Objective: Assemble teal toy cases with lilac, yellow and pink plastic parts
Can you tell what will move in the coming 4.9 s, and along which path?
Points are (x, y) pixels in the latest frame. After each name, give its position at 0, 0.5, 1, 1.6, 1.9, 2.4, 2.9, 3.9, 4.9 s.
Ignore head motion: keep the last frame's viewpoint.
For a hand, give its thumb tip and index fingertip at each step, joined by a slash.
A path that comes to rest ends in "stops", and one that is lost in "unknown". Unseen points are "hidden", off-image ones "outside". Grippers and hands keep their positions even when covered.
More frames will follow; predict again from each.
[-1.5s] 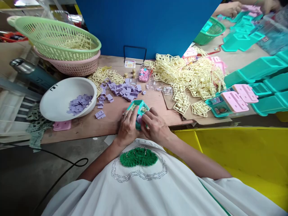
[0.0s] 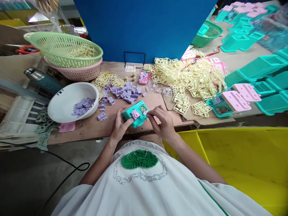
small clear box with pink beads: (135, 114) (139, 119) (136, 127) (134, 125) (136, 125) (132, 121) (132, 113) (131, 112) (134, 119)
left hand: (132, 118)/(126, 107) (137, 122)/(129, 106) (134, 128)/(131, 110) (135, 128)/(129, 106) (137, 127)/(129, 106) (130, 116)/(124, 101) (132, 113)/(127, 117) (131, 113)/(129, 113) (133, 117)/(124, 103)
right hand: (146, 115)/(145, 118) (143, 121)/(142, 126) (149, 113)/(146, 110) (147, 113)/(140, 113) (149, 114)/(141, 115) (142, 120)/(140, 100) (141, 109)/(143, 98) (139, 110)/(143, 97) (143, 117)/(147, 96)

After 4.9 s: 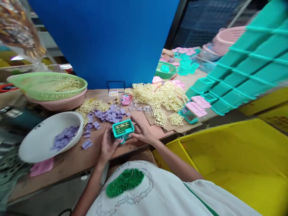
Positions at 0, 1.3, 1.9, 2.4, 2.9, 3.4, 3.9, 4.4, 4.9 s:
pink case lid: hidden (156, 77) (159, 64) (119, 130) (119, 132) (120, 130) (120, 131) (121, 128) (129, 143)
left hand: (120, 137)/(110, 125) (111, 135)/(109, 131) (107, 128)/(104, 123) (116, 122)/(118, 115) (113, 131)/(116, 123) (116, 130)/(116, 123) (116, 130)/(117, 124) (116, 125)/(119, 121) (124, 148)/(118, 135)
right hand: (129, 136)/(130, 116) (154, 78)/(157, 77) (154, 76)/(162, 65) (122, 139)/(110, 111) (123, 140)/(116, 123) (122, 140)/(114, 123) (123, 140)/(115, 123) (125, 121)/(124, 110) (131, 141)/(127, 124)

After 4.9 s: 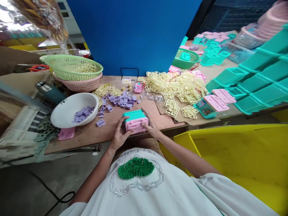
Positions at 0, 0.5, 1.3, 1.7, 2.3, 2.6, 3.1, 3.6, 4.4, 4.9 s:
teal toy case with yellow parts: (134, 116) (152, 114) (227, 91) (223, 94) stops
pink case lid: (137, 125) (163, 106) (240, 83) (236, 86) stops
teal toy case: hidden hidden hidden hidden (126, 112) (124, 117) (124, 116) (130, 118) stops
left hand: (132, 129)/(126, 118) (131, 117)/(130, 110) (128, 121)/(123, 116) (128, 120)/(125, 116) (129, 120)/(121, 108) (123, 123)/(115, 111) (123, 124)/(117, 114) (126, 116)/(123, 114) (86, 119)/(89, 117) (85, 118)/(85, 117)
right hand: (139, 123)/(136, 110) (157, 119)/(163, 96) (229, 69)/(233, 68) unknown

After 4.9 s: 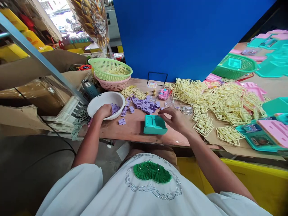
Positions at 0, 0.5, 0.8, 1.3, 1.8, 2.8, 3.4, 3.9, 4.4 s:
small lilac plastic piece: hidden (135, 109) (148, 114) (153, 118) (154, 121) (154, 121) hidden hidden hidden
left hand: (111, 113)/(112, 113) (137, 109)/(133, 106) (150, 118)/(146, 113) (152, 118)/(150, 113) (156, 130)/(151, 114) (158, 130)/(151, 116) (159, 131)/(149, 118) stops
right hand: (160, 113)/(158, 115) (154, 113)/(148, 113) (150, 118)/(148, 117) (156, 115)/(153, 119) (155, 118)/(156, 121) (155, 119)/(156, 121) stops

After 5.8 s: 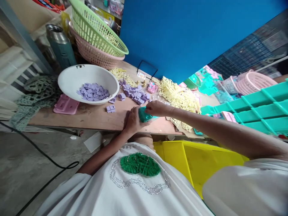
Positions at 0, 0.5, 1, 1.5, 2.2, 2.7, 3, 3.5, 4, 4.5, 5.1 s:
teal toy case: (145, 115) (145, 115) (144, 115) (147, 114) (149, 116) (154, 116) (155, 116) (155, 116) (155, 116) (155, 116) (153, 115)
small lilac plastic piece: hidden hidden hidden hidden hidden hidden (124, 97) (130, 98) (149, 102) (151, 103) (148, 110)
left hand: (149, 121)/(142, 109) (150, 121)/(142, 109) (150, 121)/(143, 109) (147, 121)/(141, 104) (145, 120)/(143, 103) (130, 101)/(131, 92) (122, 98)/(128, 94) (131, 96)/(133, 95) (151, 100)/(146, 100) (151, 109)/(144, 100) (147, 120)/(142, 104)
right hand: (147, 110)/(148, 112) (147, 111)/(151, 116) (147, 113)/(149, 115) (147, 107)/(148, 104) (144, 113)/(142, 108) (151, 107)/(148, 101) (159, 107)/(154, 105) (151, 97)/(148, 99) (153, 104)/(147, 98) (155, 106)/(151, 100) (151, 112)/(146, 108)

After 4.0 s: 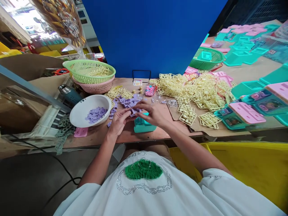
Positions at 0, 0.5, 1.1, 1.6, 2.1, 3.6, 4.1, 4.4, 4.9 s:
small lilac plastic piece: (133, 112) (137, 112) (137, 119) (138, 120) (139, 120) hidden hidden hidden hidden
left hand: (132, 110)/(133, 110) (137, 118)/(133, 110) (142, 128)/(136, 113) (142, 129)/(135, 115) (142, 128)/(138, 121) (141, 130)/(138, 116) (141, 130)/(137, 116) unknown
right hand: (135, 114)/(130, 109) (139, 115)/(136, 109) (139, 121)/(136, 117) (139, 120)/(135, 118) (141, 120)/(137, 119) (141, 118)/(139, 123) (139, 119)/(140, 125) stops

